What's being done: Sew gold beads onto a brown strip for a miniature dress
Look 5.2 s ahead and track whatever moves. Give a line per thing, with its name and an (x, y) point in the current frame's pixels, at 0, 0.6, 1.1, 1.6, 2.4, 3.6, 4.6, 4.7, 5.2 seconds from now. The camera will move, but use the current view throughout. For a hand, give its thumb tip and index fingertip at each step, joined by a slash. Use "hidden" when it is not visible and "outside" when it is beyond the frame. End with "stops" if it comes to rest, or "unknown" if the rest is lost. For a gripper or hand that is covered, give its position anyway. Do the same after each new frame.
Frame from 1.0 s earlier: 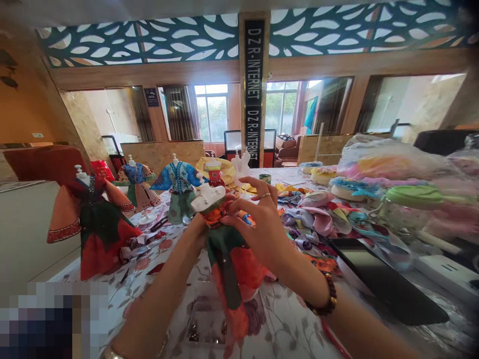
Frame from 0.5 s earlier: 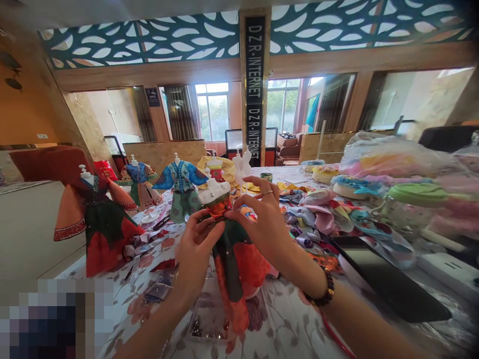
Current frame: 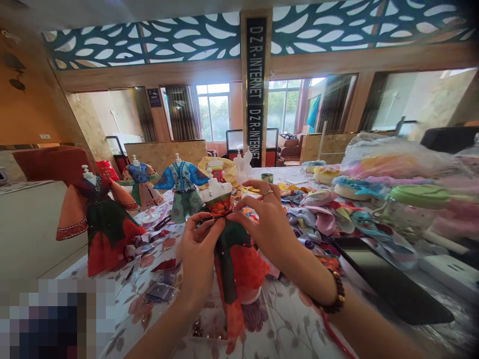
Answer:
miniature mannequin in green and red dress: (233, 249) (235, 251) (235, 253) (236, 253) (239, 253) (240, 254) (246, 261) (247, 261) (247, 268)
left hand: (223, 217)/(209, 215) (229, 219)/(208, 213) (230, 218)/(208, 210) (230, 218)/(208, 210) (241, 215)/(218, 209) (236, 215)/(214, 208) (248, 224)/(218, 212) stops
right hand: (231, 212)/(233, 211) (246, 212)/(240, 217) (250, 210)/(244, 210) (248, 212)/(247, 220) (250, 211)/(247, 217) (252, 213)/(244, 221) (248, 216)/(242, 230) (247, 216)/(242, 231) (244, 221)/(239, 228)

